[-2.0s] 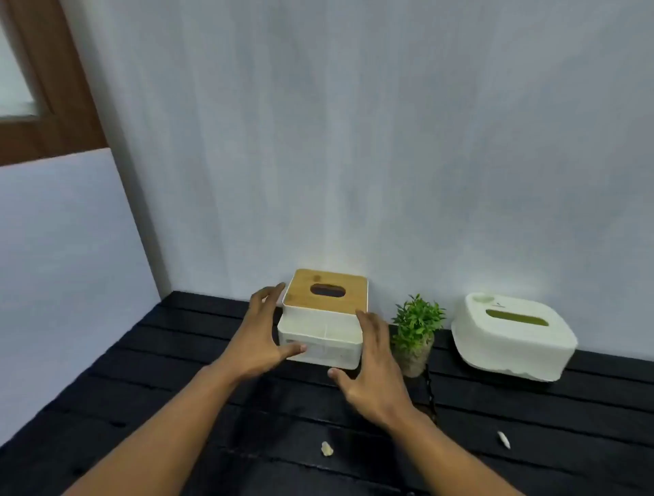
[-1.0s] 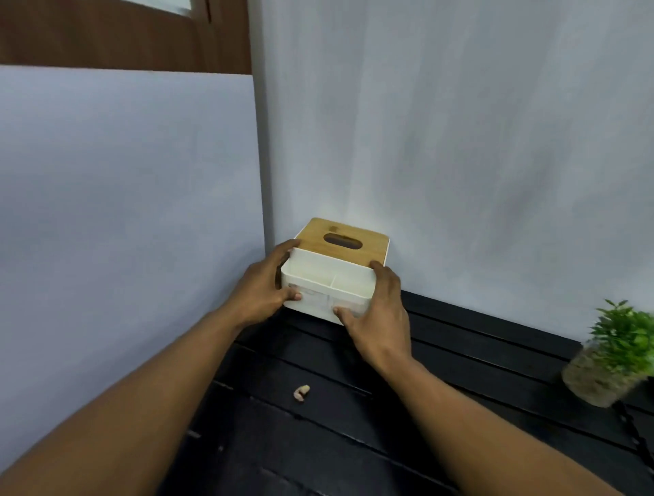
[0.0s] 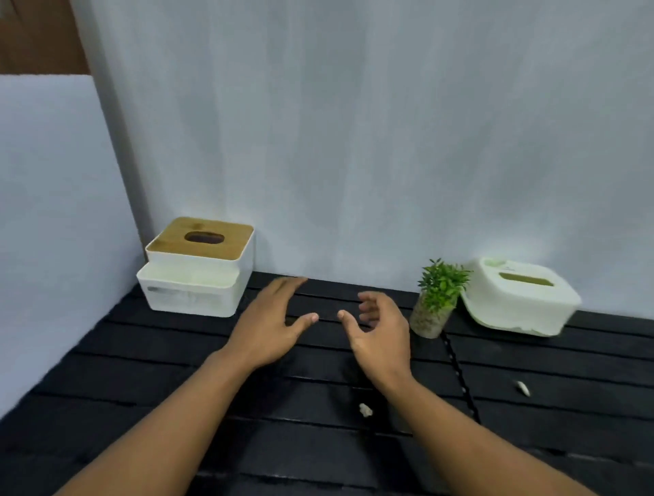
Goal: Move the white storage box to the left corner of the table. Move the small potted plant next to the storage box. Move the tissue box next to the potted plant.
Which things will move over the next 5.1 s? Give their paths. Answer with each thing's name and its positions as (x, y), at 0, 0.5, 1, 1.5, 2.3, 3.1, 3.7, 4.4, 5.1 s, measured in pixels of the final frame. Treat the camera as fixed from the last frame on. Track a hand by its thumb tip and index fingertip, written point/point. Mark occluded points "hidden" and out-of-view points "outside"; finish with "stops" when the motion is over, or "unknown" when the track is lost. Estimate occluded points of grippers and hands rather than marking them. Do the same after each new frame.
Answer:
small potted plant: (437, 298) (433, 298) (394, 290) (278, 283) (270, 286) stops
rounded white tissue box: (521, 297) (521, 297) (521, 297) (521, 297) (521, 297) (500, 293) (425, 273) (358, 280) (356, 280)
left hand: (316, 311)/(305, 272) (336, 352)/(318, 312) (311, 351)/(286, 308) (265, 360)/(243, 319) (365, 349)/(348, 328) (510, 317)/(495, 266) (418, 296)/(404, 244) (335, 301)/(327, 254) (383, 295)/(357, 239)
right hand: (339, 311)/(357, 295) (421, 327)/(451, 297) (383, 315)/(407, 285) (269, 310)/(292, 278) (385, 308)/(408, 273) (542, 322)/(573, 282) (455, 304)/(494, 261) (374, 314)/(409, 265) (428, 306)/(470, 253)

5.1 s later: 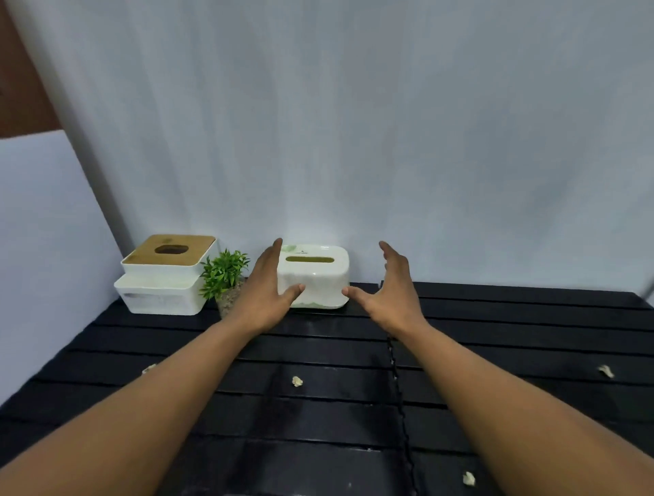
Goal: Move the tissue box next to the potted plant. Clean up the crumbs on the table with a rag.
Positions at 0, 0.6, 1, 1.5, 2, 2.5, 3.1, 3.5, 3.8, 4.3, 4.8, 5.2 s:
light blue rag: hidden outside outside outside outside outside outside outside outside outside (546, 472) outside
left hand: (304, 281)/(280, 235) (647, 462)/(586, 354) outside outside outside outside outside outside outside outside/(431, 484) outside/(395, 482) outside/(393, 482)
right hand: (342, 287)/(382, 239) outside outside outside outside outside outside outside outside outside/(553, 477) outside/(552, 445) outside

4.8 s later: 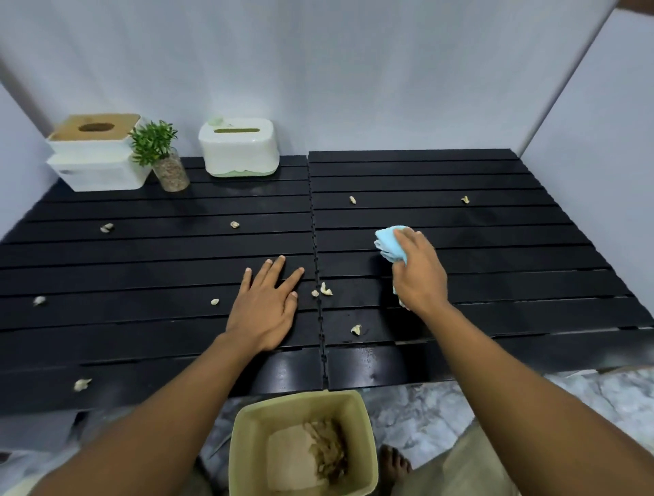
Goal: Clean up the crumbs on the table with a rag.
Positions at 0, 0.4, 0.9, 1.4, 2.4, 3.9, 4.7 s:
light blue rag: (393, 245) (336, 275) (445, 296) (411, 268) (408, 230) (487, 191) (413, 183)
left hand: (293, 290)/(300, 264) (292, 290)/(299, 264) (297, 297)/(297, 269) (308, 280)/(305, 254) (384, 242)/(378, 216) (344, 222)/(332, 203) (301, 227)/(298, 206)
right hand: (402, 261)/(399, 230) (352, 296)/(333, 263) (443, 321)/(443, 287) (423, 284)/(416, 250) (418, 249)/(405, 222) (484, 208)/(487, 190) (416, 198)/(416, 179)

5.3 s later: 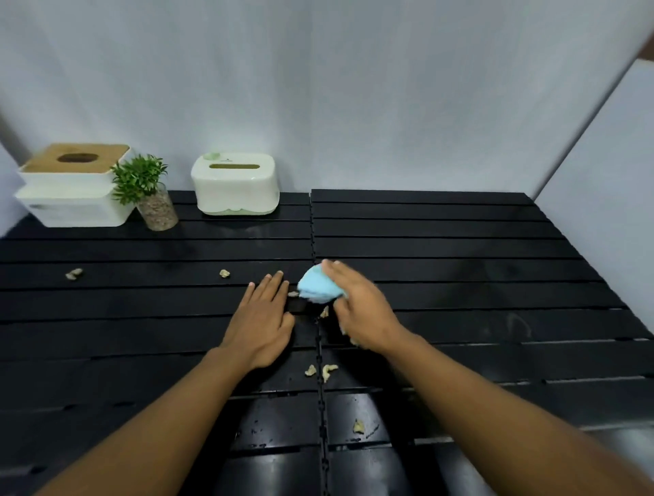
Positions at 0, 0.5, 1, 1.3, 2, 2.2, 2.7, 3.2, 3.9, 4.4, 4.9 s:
light blue rag: (320, 284) (343, 299) (406, 287) (369, 329) (369, 367) (365, 319) (345, 231) (347, 226) (173, 225) (132, 267) (144, 246)
jagged tan crumb: (325, 312) (327, 317) (289, 391) stops
left hand: (288, 312)/(286, 274) (279, 340)/(276, 297) (275, 365)/(271, 318) (276, 361)/(271, 320) (268, 441)/(267, 363) (256, 396)/(259, 331) (271, 290)/(273, 256) (271, 275)/(272, 247) (137, 259)/(132, 232) (93, 261)/(106, 244) (134, 249)/(134, 231)
right hand: (343, 296)/(325, 260) (358, 325)/(339, 287) (423, 314)/(414, 276) (387, 360)/(366, 320) (385, 400)/(363, 352) (384, 334)/(372, 292) (351, 242)/(343, 226) (361, 232)/(351, 209) (182, 223)/(173, 205) (143, 242)/(139, 231) (185, 255)/(172, 236)

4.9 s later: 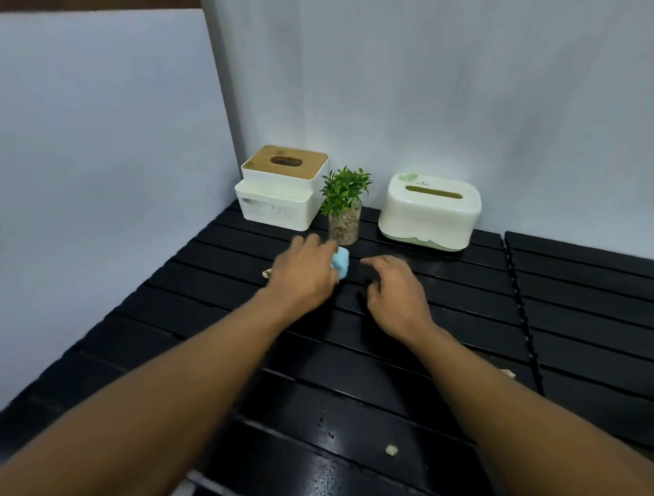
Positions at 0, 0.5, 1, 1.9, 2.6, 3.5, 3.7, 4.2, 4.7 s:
light blue rag: (338, 263) (243, 246) (280, 256) (279, 262) (316, 280) (373, 297) (444, 334) (380, 275) (444, 281)
two-lobed beige crumb: (267, 273) (267, 273) (290, 280) (323, 289) (331, 293) (390, 327) (446, 375) outside outside
lumpy beige crumb: (412, 316) (412, 316) (412, 316) (412, 316) (412, 316) (412, 316) (468, 364) (501, 478) (501, 478)
left hand: (332, 265)/(331, 245) (247, 262)/(254, 243) (283, 275)/(290, 256) (285, 288)/(286, 251) (328, 309)/(321, 268) (376, 326)/(376, 295) (430, 347)/(442, 321) (380, 298)/(379, 275) (436, 286)/(443, 271)
right hand: (377, 284)/(364, 258) (370, 292)/(363, 264) (378, 308)/(403, 271) (381, 315)/(413, 275) (489, 327)/(498, 302) (492, 328)/(496, 301) (501, 327)/(497, 300) (513, 330)/(499, 300) (539, 348)/(551, 311)

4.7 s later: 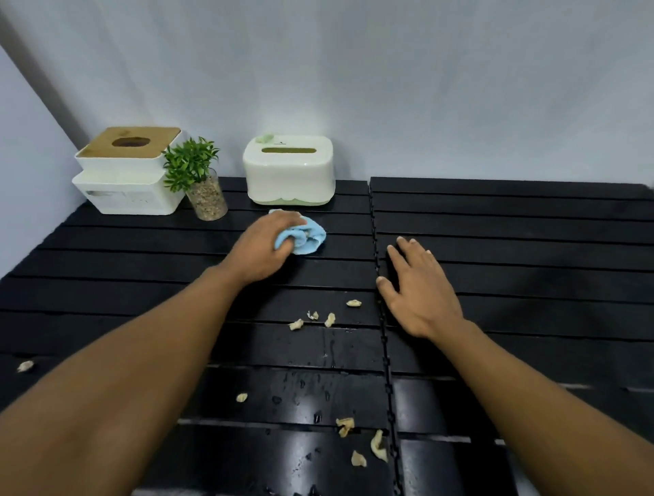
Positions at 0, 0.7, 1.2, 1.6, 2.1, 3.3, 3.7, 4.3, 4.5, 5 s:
light blue rag: (301, 234) (323, 263) (372, 368) (288, 276) (33, 280) (80, 306) (287, 331) (238, 266) (334, 310) (41, 352)
left hand: (292, 241)/(302, 225) (313, 264)/(331, 250) (352, 379)/(380, 372) (277, 278)/(299, 265) (24, 277)/(44, 264) (78, 325)/(97, 303) (278, 344)/(297, 322) (237, 282)/(246, 267) (323, 329)/(342, 312) (28, 347)/(56, 321)
right hand: (380, 274)/(392, 240) (403, 306)/(406, 274) (402, 308)/(405, 275) (387, 298)/(387, 265) (240, 271)/(242, 241) (268, 301)/(260, 273) (327, 321)/(308, 288) (378, 308)/(368, 273) (381, 312)/(372, 276) (279, 348)/(265, 321)

